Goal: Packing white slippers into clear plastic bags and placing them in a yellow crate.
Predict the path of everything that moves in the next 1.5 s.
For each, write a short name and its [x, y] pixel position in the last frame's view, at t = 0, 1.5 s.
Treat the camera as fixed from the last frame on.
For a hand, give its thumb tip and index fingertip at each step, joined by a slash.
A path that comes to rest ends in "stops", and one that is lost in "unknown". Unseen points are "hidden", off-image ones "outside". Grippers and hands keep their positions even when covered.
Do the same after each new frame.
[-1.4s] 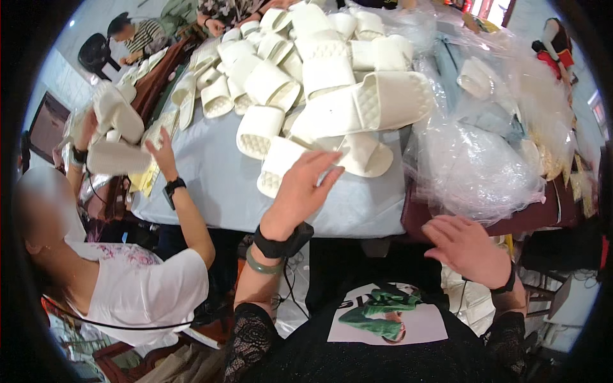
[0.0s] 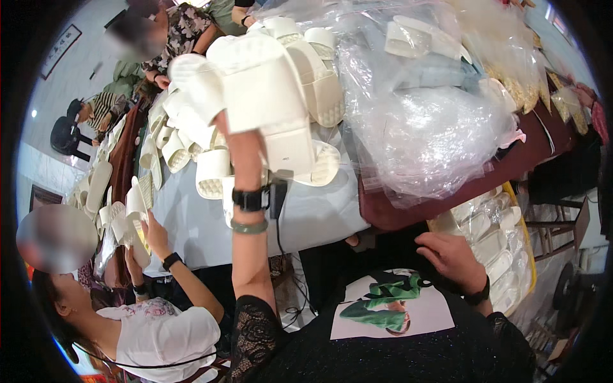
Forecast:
pair of white slippers: [257, 101] [288, 175]
left hand: [242, 108]/[230, 100] [269, 262]/[248, 231]
right hand: [421, 253]/[421, 242] [455, 165]/[432, 131]

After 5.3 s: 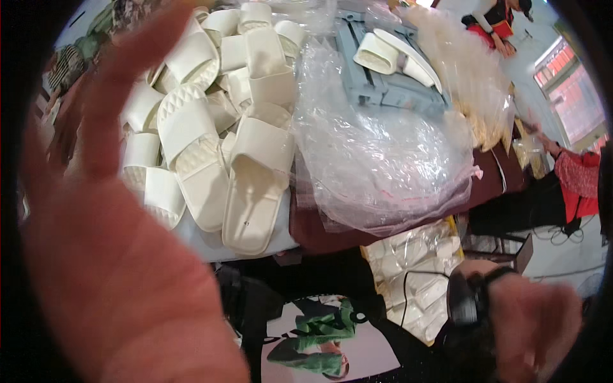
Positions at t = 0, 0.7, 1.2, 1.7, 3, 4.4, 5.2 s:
pair of white slippers: [226, 168] [226, 168] [226, 168] [226, 168] [227, 152] [232, 242] [228, 236]
clear plastic bag: [383, 168] [392, 163] [384, 153] [124, 92] [175, 149] [151, 160] [187, 164]
right hand: [519, 349]/[525, 337] [391, 233]/[399, 209] [388, 233]/[418, 200] [392, 226]/[407, 199] [245, 143]/[246, 136] [263, 230]/[237, 206] [259, 225]/[231, 202]

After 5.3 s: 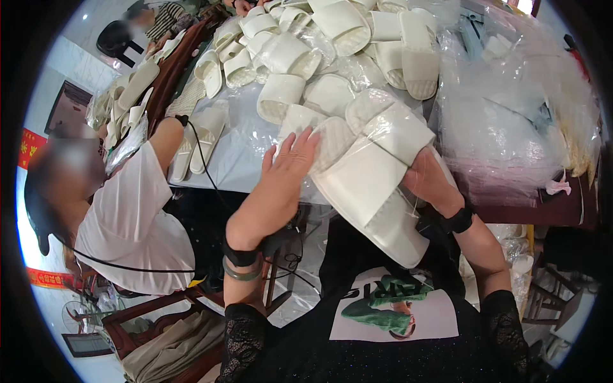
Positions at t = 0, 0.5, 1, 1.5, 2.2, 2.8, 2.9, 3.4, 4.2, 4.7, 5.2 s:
pair of white slippers: [377, 175] [381, 155] [378, 140] [347, 99] [534, 261] [503, 270] [509, 267] [499, 246] [500, 245] hidden hidden
clear plastic bag: [335, 110] [362, 120] [384, 127] [365, 126] [518, 266] [491, 276] [497, 273] [488, 248] [486, 247] hidden hidden
left hand: [295, 181]/[317, 136] [386, 209]/[425, 181] [403, 239]/[432, 209] [395, 253]/[422, 249] [438, 299]/[463, 281] [430, 280]/[443, 263] [429, 276]/[442, 258] [419, 270]/[426, 252] [421, 261]/[428, 247] [435, 276]/[444, 263] [440, 202]/[453, 185]
right hand: [390, 176]/[373, 149] [385, 179]/[381, 148] [386, 147]/[386, 124] [414, 150]/[424, 145] [526, 284]/[527, 281] [505, 277]/[504, 275] [508, 255]/[506, 255] [501, 234]/[507, 237] [494, 240]/[496, 243] [501, 275]/[507, 268] [532, 240]/[533, 232]

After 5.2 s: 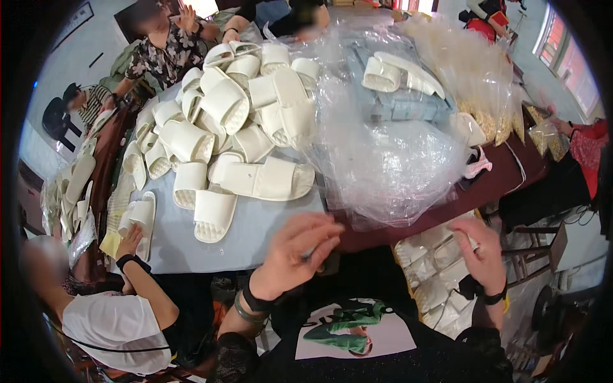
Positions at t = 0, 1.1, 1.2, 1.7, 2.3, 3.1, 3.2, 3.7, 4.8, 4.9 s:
pair of white slippers: hidden [196, 101] [196, 101] [196, 101] [196, 101] [207, 113] [211, 114] [275, 168] [242, 196] [261, 189]
clear plastic bag: [397, 168] [397, 168] [396, 175] [370, 218] [343, 207] [341, 194] [344, 192] [400, 174] [174, 181] [178, 175]
left hand: [331, 242]/[336, 224] [401, 137]/[413, 121] [397, 165]/[413, 155] [309, 232]/[326, 231] [352, 245]/[353, 214] [227, 113]/[223, 111] [244, 113]/[236, 114] [283, 200]/[274, 180] [182, 213]/[169, 181] [205, 207]/[191, 182]
right hand: [456, 236]/[454, 228] [392, 210]/[385, 192] [392, 208]/[386, 189] [438, 177]/[431, 163] [418, 224]/[416, 203] [412, 226]/[411, 221] [428, 220]/[428, 213] [489, 198]/[494, 186] [272, 200]/[286, 173] [279, 181]/[292, 162]

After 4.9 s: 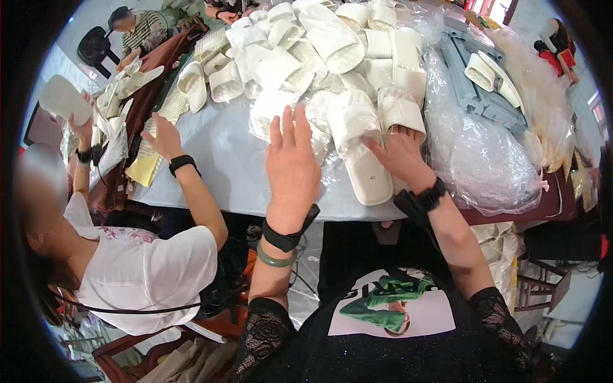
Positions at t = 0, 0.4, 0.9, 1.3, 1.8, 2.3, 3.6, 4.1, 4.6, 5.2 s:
pair of white slippers: [378, 139] [397, 134] [405, 235] [406, 176] [446, 223] [473, 132] [445, 163] [411, 184] [406, 165] [422, 125]
clear plastic bag: [316, 91] [304, 96] [327, 51] [257, 92] [283, 137] [292, 172] [309, 83] [368, 89] [384, 115] [407, 120]
left hand: [306, 142]/[299, 109] [286, 128]/[273, 102] [342, 132]/[360, 103] [302, 127]/[328, 95] [340, 128]/[367, 109] [314, 160]/[345, 131] [346, 119]/[343, 98] [378, 109]/[382, 85] [388, 169]/[406, 138] [411, 210]/[435, 189]
right hand: [374, 137]/[389, 123] [403, 137]/[399, 125] [401, 249]/[376, 225] [402, 194]/[395, 160] [413, 249]/[396, 197] [462, 156]/[473, 139] [404, 178]/[412, 147] [386, 211]/[375, 179] [386, 177]/[388, 149] [398, 155]/[405, 132]

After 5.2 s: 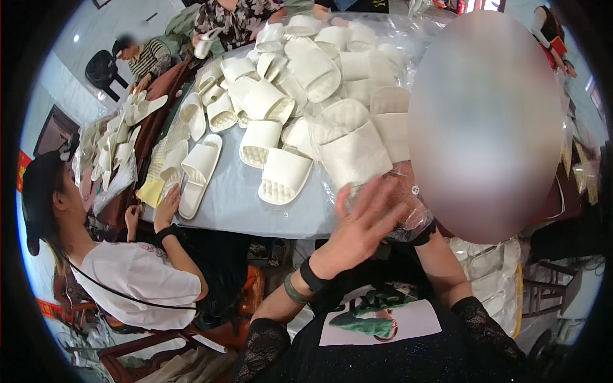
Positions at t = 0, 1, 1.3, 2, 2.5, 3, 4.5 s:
pair of white slippers: [372, 144] [436, 106] [516, 228] [466, 260] [457, 270] hidden hidden
clear plastic bag: [372, 139] [436, 144] [504, 252] [466, 271] [463, 271] hidden hidden
left hand: [381, 224]/[401, 203] [372, 277]/[401, 269] [439, 290]/[462, 294] [444, 313]/[451, 310] [430, 294]/[442, 287] [428, 290]/[437, 282] [442, 182]/[451, 164]
right hand: [371, 172]/[375, 150] [449, 186]/[460, 179] [501, 264]/[508, 260] [465, 273]/[461, 265] [443, 272]/[444, 265] [464, 273]/[461, 259] [480, 223]/[476, 203]

